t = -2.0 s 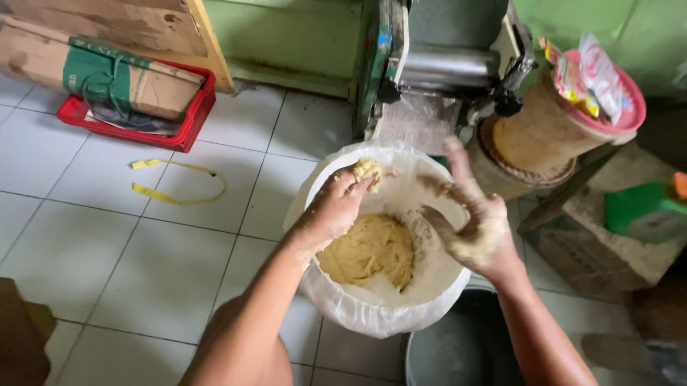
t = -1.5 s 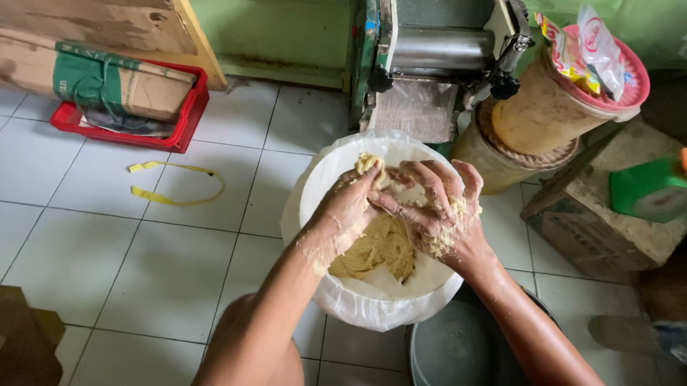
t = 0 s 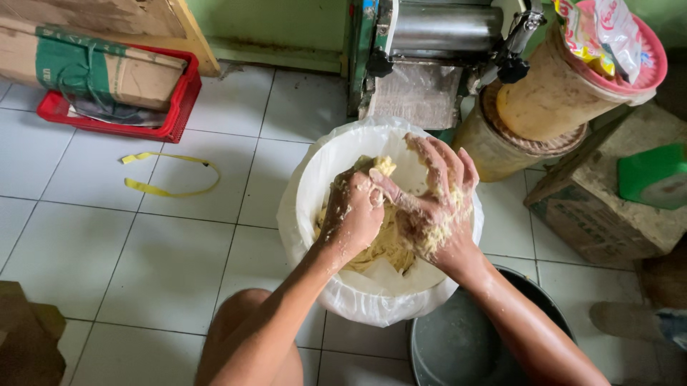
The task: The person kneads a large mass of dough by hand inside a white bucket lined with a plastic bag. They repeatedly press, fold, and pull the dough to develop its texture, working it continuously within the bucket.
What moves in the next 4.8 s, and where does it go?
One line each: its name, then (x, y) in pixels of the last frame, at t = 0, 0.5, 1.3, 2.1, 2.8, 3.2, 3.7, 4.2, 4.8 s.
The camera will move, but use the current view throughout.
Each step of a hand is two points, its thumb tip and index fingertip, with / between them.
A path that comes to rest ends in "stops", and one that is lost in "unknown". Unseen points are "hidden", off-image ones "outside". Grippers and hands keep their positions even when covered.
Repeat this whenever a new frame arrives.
yellow dough mass: (384, 244) (384, 244) (319, 221) (327, 212) (331, 222) (333, 223) (340, 224) (327, 218) (368, 263)
left hand: (374, 194)/(376, 180) (372, 187)/(380, 164) (370, 183)/(364, 148) (354, 181)/(340, 149) (369, 180)/(351, 144) (377, 183)/(354, 145) (389, 182)/(371, 140) (368, 172)/(349, 132) (391, 182)/(389, 154)
right hand: (402, 202)/(373, 175) (399, 206)/(384, 164) (379, 218)/(371, 196) (389, 219)/(381, 196) (404, 216)/(396, 191) (412, 213)/(406, 186) (406, 212)/(399, 185) (403, 214)/(395, 185) (406, 133)/(423, 94)

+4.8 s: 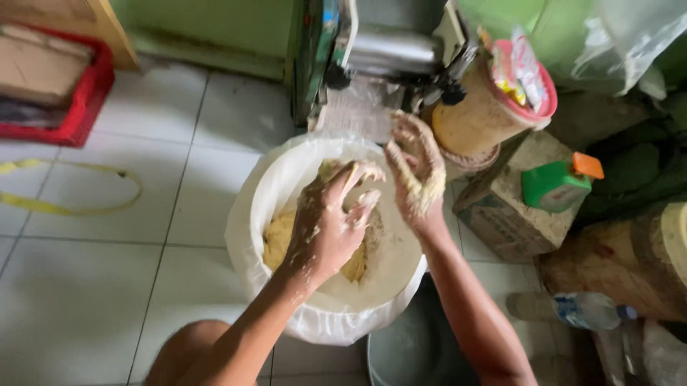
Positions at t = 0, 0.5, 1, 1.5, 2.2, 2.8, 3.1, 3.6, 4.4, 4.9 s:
left hand: (374, 196)/(372, 169) (354, 198)/(405, 179) (362, 192)/(400, 126) (335, 177)/(389, 133) (341, 181)/(402, 150) (324, 153)/(394, 139) (325, 164)/(400, 134) (345, 173)/(383, 135) (368, 188)/(365, 153) (346, 184)/(343, 165)
right hand: (383, 148)/(398, 113) (425, 155)/(434, 119) (439, 174)/(430, 146) (370, 219)/(345, 210) (375, 216)/(354, 197) (370, 199)/(363, 182) (383, 191)/(374, 179) (385, 219)/(377, 190) (400, 226)/(403, 170) (389, 239)/(375, 187)

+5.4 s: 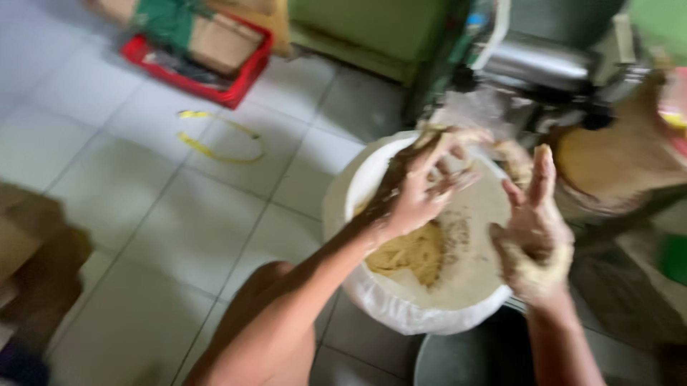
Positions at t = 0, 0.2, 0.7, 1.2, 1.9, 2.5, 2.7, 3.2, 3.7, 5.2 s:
yellow dough mass: (408, 250) (408, 250) (408, 250) (408, 250) (408, 250) (408, 250) (408, 250) (408, 250) (408, 250) (427, 273)
left hand: (463, 184)/(465, 146) (466, 192)/(477, 140) (470, 161)/(473, 104) (449, 177)/(476, 122) (443, 165)/(460, 120) (449, 169)/(455, 124) (458, 174)/(467, 127) (452, 186)/(463, 141) (446, 192)/(463, 179) (429, 173)/(423, 158)
right hand: (494, 231)/(541, 164) (503, 221)/(581, 169) (505, 211)/(562, 165) (455, 235)/(451, 178) (446, 208)/(444, 172) (435, 216)/(440, 187) (449, 217)/(440, 191) (476, 222)/(463, 183) (461, 226)/(469, 177) (419, 246)/(404, 227)

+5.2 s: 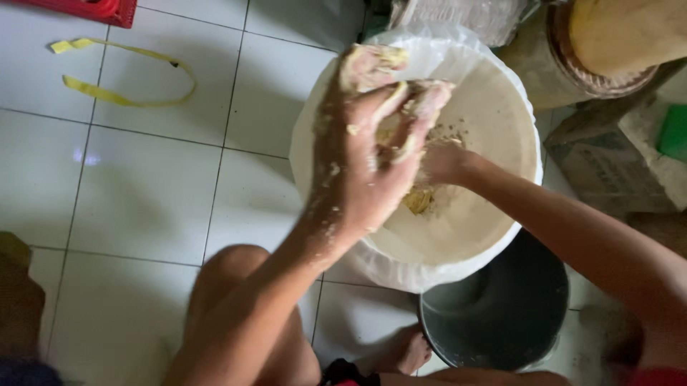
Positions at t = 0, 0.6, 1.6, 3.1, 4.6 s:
yellow dough mass: (416, 196) (405, 185) (564, 331) stops
left hand: (433, 110)/(418, 84) (378, 71)/(385, 45) (506, 160)/(488, 103) (537, 99)/(534, 78) (549, 123)/(539, 100)
right hand: (404, 168)/(382, 149) (429, 173)/(414, 149) (555, 65)/outside (636, 17)/outside (600, 4)/outside

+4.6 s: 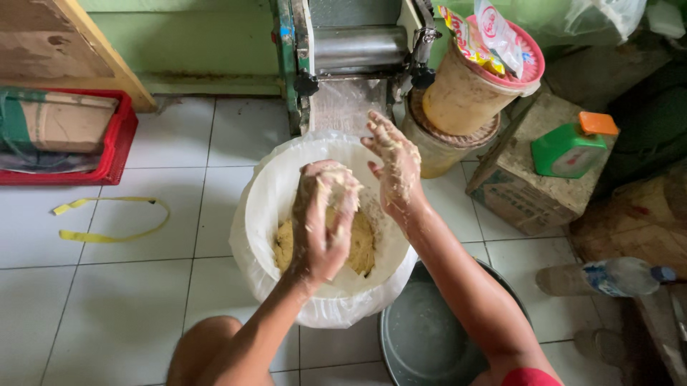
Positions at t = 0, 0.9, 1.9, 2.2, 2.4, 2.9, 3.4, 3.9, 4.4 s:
left hand: (346, 189)/(344, 179) (287, 158)/(280, 131) (196, 147)/(252, 99) (155, 148)/(204, 91) (157, 156)/(200, 92) (185, 186)/(273, 109) (219, 192)/(289, 119) (235, 196)/(298, 124) (247, 195)/(299, 123)
right hand: (374, 126)/(368, 114) (381, 136)/(349, 105) (342, 165)/(360, 106) (304, 199)/(296, 193) (291, 213)/(283, 209) (295, 210)/(280, 208) (308, 194)/(296, 185) (316, 181)/(307, 165) (326, 172)/(317, 164)

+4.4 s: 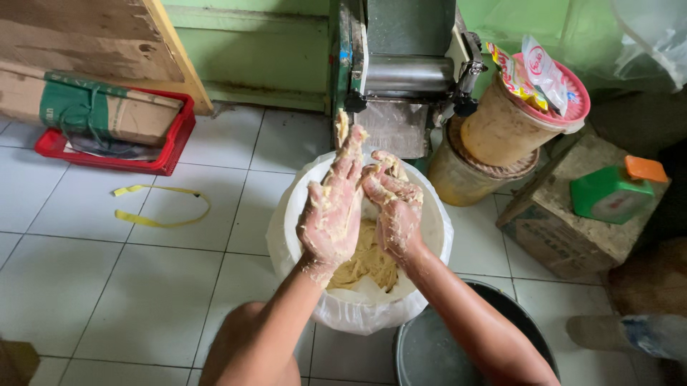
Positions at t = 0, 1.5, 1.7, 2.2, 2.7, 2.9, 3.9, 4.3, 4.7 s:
left hand: (310, 187)/(355, 134) (281, 167)/(341, 126) (270, 159)/(326, 114) (309, 173)/(340, 119) (351, 188)/(367, 137) (361, 194)/(372, 141) (339, 181)/(366, 141) (354, 184)/(370, 146) (378, 193)/(372, 153)
right hand: (368, 182)/(360, 174) (368, 190)/(359, 189) (365, 192)/(354, 191) (377, 184)/(367, 185) (389, 167)/(378, 176) (389, 166)/(380, 176) (371, 184)/(361, 193) (385, 169)/(375, 175) (401, 158)/(396, 163)

